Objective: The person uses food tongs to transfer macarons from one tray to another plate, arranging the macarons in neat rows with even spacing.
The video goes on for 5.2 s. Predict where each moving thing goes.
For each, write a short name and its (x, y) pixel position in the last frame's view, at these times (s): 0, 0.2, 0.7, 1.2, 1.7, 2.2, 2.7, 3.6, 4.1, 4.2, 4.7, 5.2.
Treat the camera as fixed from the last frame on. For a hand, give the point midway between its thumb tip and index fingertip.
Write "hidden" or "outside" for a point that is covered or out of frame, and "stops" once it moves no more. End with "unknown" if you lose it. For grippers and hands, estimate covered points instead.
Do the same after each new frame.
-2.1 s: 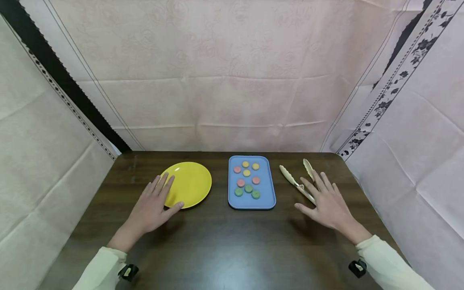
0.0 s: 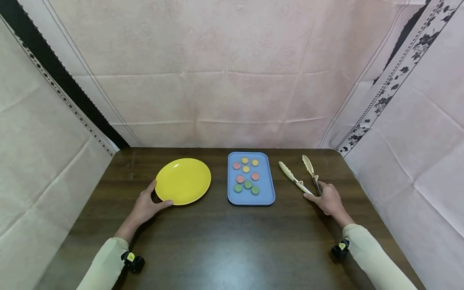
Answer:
cream food tongs: (307, 182) (308, 180) (310, 177) (310, 177) (297, 183) (289, 190) (286, 194) (284, 189) (261, 172) (255, 171) (223, 166) (205, 168)
green macaron: (255, 190) (255, 190) (255, 190) (255, 190) (255, 190) (255, 190) (255, 190) (253, 182) (235, 165) (227, 163) (197, 162) (180, 166)
right hand: (309, 188) (311, 186) (314, 183) (316, 183) (304, 188) (295, 195) (292, 197) (289, 193) (268, 178) (262, 175) (230, 170) (212, 171)

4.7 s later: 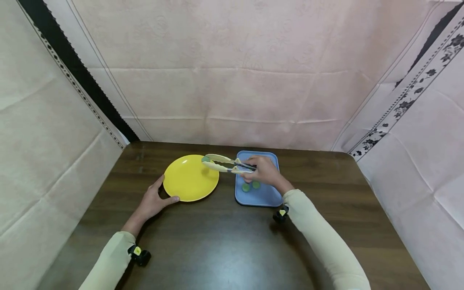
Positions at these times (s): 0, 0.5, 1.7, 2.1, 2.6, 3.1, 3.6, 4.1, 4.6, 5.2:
cream food tongs: (232, 165) (214, 166) (210, 167) (227, 161) (265, 165) (287, 176) (287, 189) stops
green macaron: (206, 160) (189, 163) (181, 169) stops
right hand: (239, 169) (220, 169) (216, 170) (234, 164) (271, 169) (294, 183) (293, 194) (291, 198) (290, 198) (290, 194)

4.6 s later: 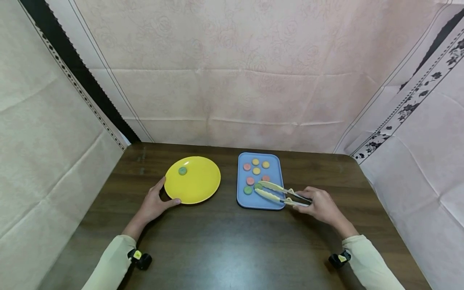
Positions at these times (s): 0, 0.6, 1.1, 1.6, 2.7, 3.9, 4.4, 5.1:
cream food tongs: (288, 195) (289, 191) (271, 174) (238, 165) (216, 169) (253, 166) (271, 177) (277, 196)
green macaron: (258, 186) (258, 181) (239, 164) (208, 161) (193, 167) stops
right hand: (292, 201) (293, 197) (276, 179) (245, 169) (222, 173) (258, 171) (278, 183) (283, 201)

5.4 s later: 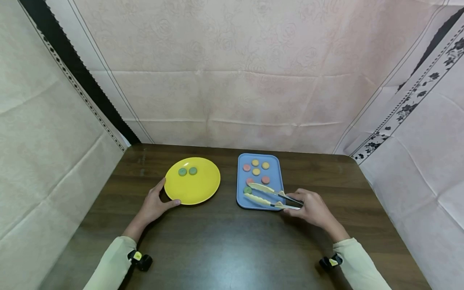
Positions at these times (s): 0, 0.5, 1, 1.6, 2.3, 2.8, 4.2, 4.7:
cream food tongs: (277, 198) (276, 199) (276, 199) (273, 188) (250, 169) (233, 169) (241, 166) (269, 174)
green macaron: (247, 190) (247, 190) (248, 190) (243, 178) (221, 163) (207, 164) (203, 170) (203, 170)
right hand: (283, 203) (282, 204) (282, 204) (278, 193) (255, 174) (239, 172) (247, 171) (275, 179)

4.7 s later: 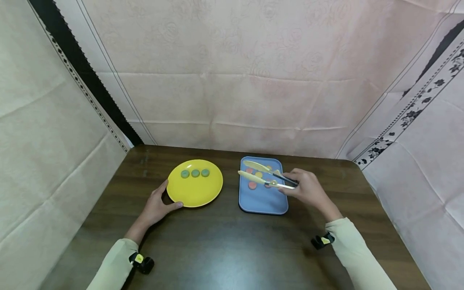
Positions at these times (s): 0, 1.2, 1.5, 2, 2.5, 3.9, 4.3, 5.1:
cream food tongs: (273, 177) (279, 193) (279, 193) (279, 192) (259, 180) (208, 183) (208, 184) (254, 178)
pink macaron: (252, 185) (252, 185) (252, 184) (251, 181) (231, 171) (184, 180) stops
right hand: (278, 183) (285, 199) (285, 199) (284, 197) (266, 185) (214, 186) (214, 187) (260, 183)

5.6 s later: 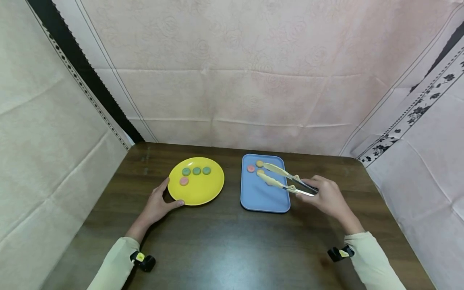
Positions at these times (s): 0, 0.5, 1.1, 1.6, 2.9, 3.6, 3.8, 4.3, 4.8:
cream food tongs: (291, 182) (300, 189) (299, 190) (299, 190) (246, 172) (223, 178) (222, 179) (224, 181) (249, 179)
pink macaron: (270, 182) (270, 182) (270, 182) (270, 179) (217, 166) (198, 175) (197, 177) stops
right hand: (297, 188) (306, 195) (305, 195) (305, 195) (253, 175) (229, 182) (228, 183) (230, 184) (255, 182)

